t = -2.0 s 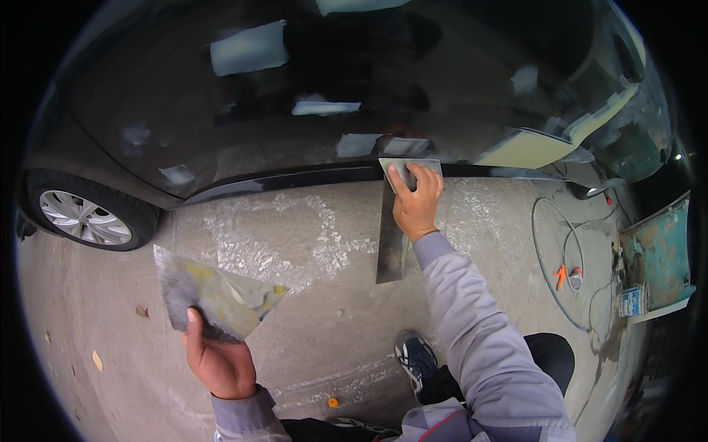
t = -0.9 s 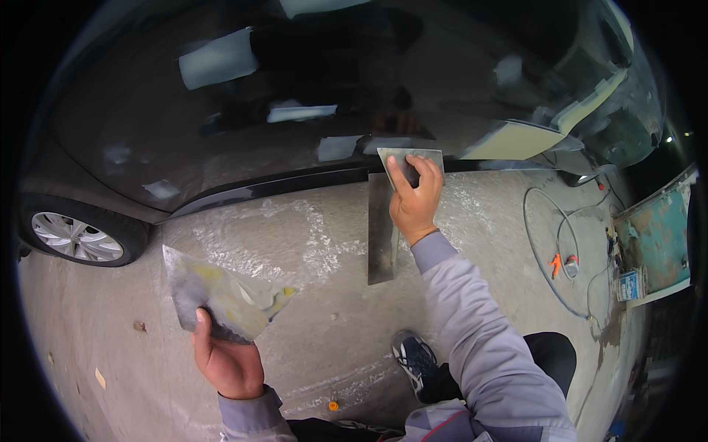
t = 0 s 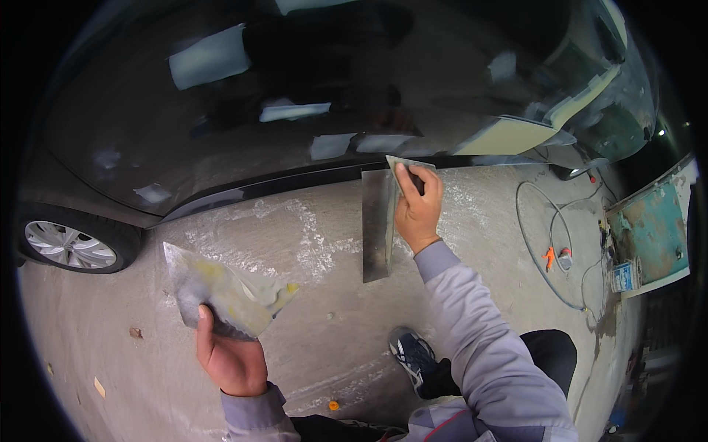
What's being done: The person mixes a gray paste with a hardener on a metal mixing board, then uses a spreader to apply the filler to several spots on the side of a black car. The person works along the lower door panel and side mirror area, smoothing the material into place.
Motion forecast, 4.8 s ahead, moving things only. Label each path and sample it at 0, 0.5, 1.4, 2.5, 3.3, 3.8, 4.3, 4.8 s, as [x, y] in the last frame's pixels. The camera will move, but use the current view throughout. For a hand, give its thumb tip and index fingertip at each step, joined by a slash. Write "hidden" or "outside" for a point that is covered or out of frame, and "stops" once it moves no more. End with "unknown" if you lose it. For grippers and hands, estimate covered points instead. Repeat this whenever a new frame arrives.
metal mixing board with filler: [223, 291] [320, 267] [232, 309] outside [224, 422] [233, 425] stops
small metal filler spreader: [412, 171] [443, 227] [388, 213] [378, 176] [473, 133] [485, 87] [497, 86] [492, 103]
left hand: [198, 311]/[203, 282] [282, 271]/[289, 244] [223, 340]/[210, 315] outside/[185, 433] [211, 438]/[207, 410] [222, 440]/[214, 412] stops
right hand: [410, 189]/[401, 167] [476, 226]/[458, 206] [413, 201]/[402, 195] [389, 179]/[380, 173] [469, 148]/[478, 128] [463, 100]/[468, 69] [472, 98]/[484, 66] [478, 115]/[479, 85]

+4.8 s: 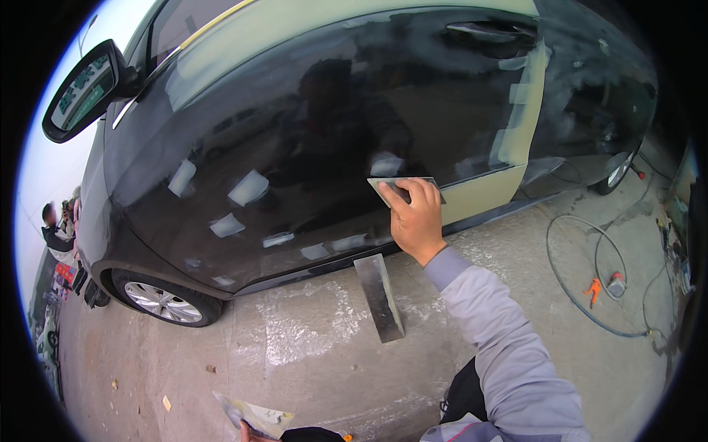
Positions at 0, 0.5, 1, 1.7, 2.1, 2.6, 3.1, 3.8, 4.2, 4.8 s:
metal mixing board with filler: [253, 417] [245, 411] [251, 403] [252, 403] [264, 406] [276, 395] [254, 351] [168, 328] [89, 311] hidden
small metal filler spreader: [405, 190] [478, 184] [479, 188] [482, 189] [453, 233] [361, 269] [296, 355] [245, 290] [190, 282] hidden
left hand: [242, 421]/[244, 406] [237, 421]/[241, 409] [242, 413]/[248, 402] [244, 414]/[247, 401] [251, 412]/[255, 397] [257, 401]/[258, 384] [242, 358]/[245, 339] [161, 352]/[161, 334] [80, 335]/[89, 318] unknown
right hand: [400, 204]/[381, 185] [472, 198]/[458, 181] [475, 204]/[460, 188] [479, 203]/[463, 188] [462, 219]/[455, 207] [378, 247]/[363, 237] [289, 348]/[285, 345] [244, 270]/[242, 267] [192, 244]/[193, 245] unknown

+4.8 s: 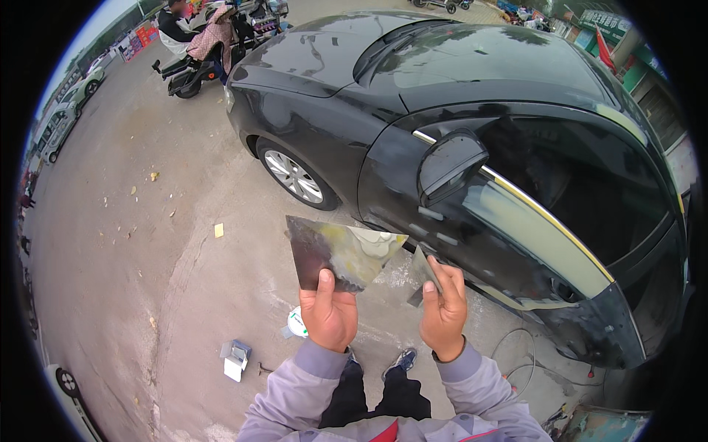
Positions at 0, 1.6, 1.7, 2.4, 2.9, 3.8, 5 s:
metal mixing board with filler: [340, 253] [260, 155] [260, 158] [270, 148] [273, 149] [269, 154] [317, 144]
small metal filler spreader: [427, 272] [358, 194] [360, 197] [408, 155] [407, 158] [408, 154] [366, 157]
left hand: [326, 273]/[318, 244] [245, 158]/[251, 149] [242, 155]/[250, 145] [257, 139]/[269, 138] [261, 140]/[272, 139] [258, 144]/[269, 145] [303, 134]/[314, 131]
right hand: [425, 286]/[425, 261] [375, 184]/[371, 176] [375, 187]/[372, 179] [398, 163]/[397, 142] [397, 169]/[392, 147] [397, 162]/[394, 141] [380, 167]/[385, 154]

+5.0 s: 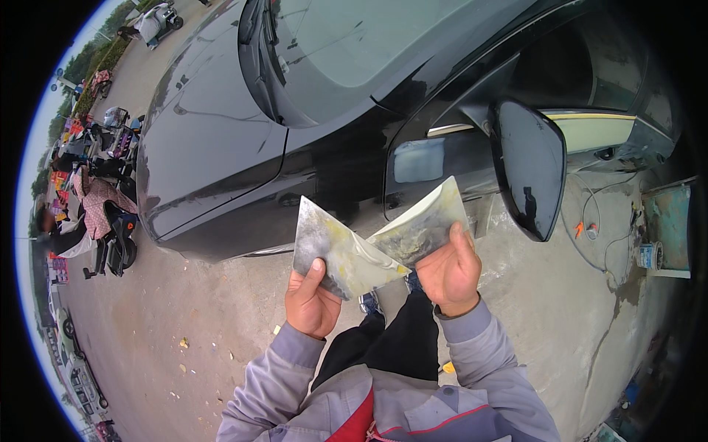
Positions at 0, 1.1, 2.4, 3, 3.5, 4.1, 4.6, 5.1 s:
metal mixing board with filler: [341, 254] [309, 279] [310, 283] [312, 288] [307, 287] stops
small metal filler spreader: [421, 227] [442, 170] [420, 180] [435, 177] [433, 155] [425, 159] [418, 188] [435, 171]
left hand: [315, 263]/[318, 241] [291, 293]/[288, 273] stops
right hand: [451, 227]/[435, 202] [435, 190]/[417, 167] [416, 199]/[394, 181] [427, 198]/[409, 179] [427, 173]/[405, 153] [420, 177]/[397, 160] [416, 207]/[393, 191] [430, 190]/[408, 171]

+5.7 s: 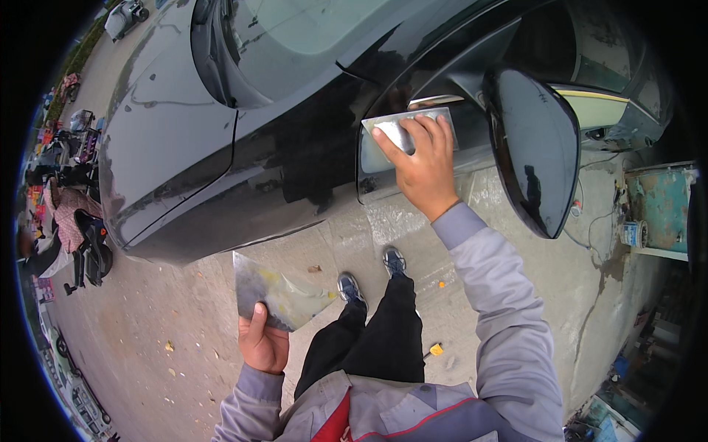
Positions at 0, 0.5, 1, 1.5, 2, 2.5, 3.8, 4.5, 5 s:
metal mixing board with filler: [277, 292] [276, 292] [276, 292] [325, 281] [449, 344] [601, 282] [657, 207] [650, 179] [621, 191]
small metal filler spreader: [409, 130] [397, 153] [395, 182] [443, 262] [492, 352] [593, 315] [656, 253] [655, 183] [630, 121]
right hand: [405, 151]/[374, 132] [392, 170]/[365, 156] [392, 201]/[368, 186] [473, 267]/[466, 242] [505, 334]/[487, 324] [603, 314]/[604, 303] [659, 251]/[656, 247] [658, 179]/[656, 174] [626, 127]/[628, 116]

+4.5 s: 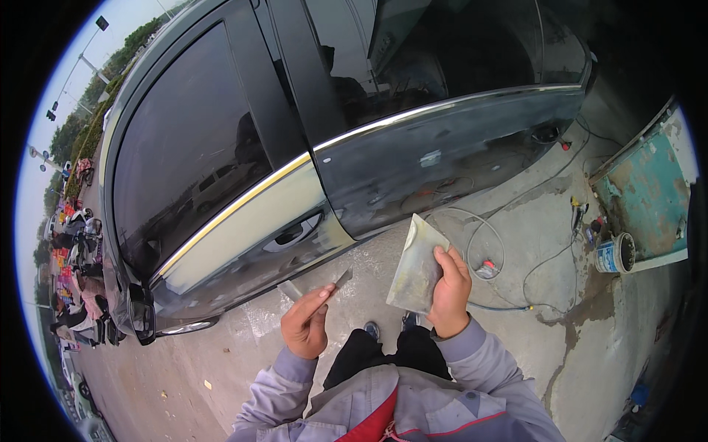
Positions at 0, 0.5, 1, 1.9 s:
metal mixing board with filler: [338, 283] [283, 312] [282, 302] [283, 298]
small metal filler spreader: [417, 265] [358, 171] stops
left hand: [324, 304]/[326, 292] [274, 326]/[269, 311] [269, 315]/[268, 300] [270, 309]/[268, 294]
right hand: [439, 249]/[429, 243] [357, 188]/[333, 175] stops

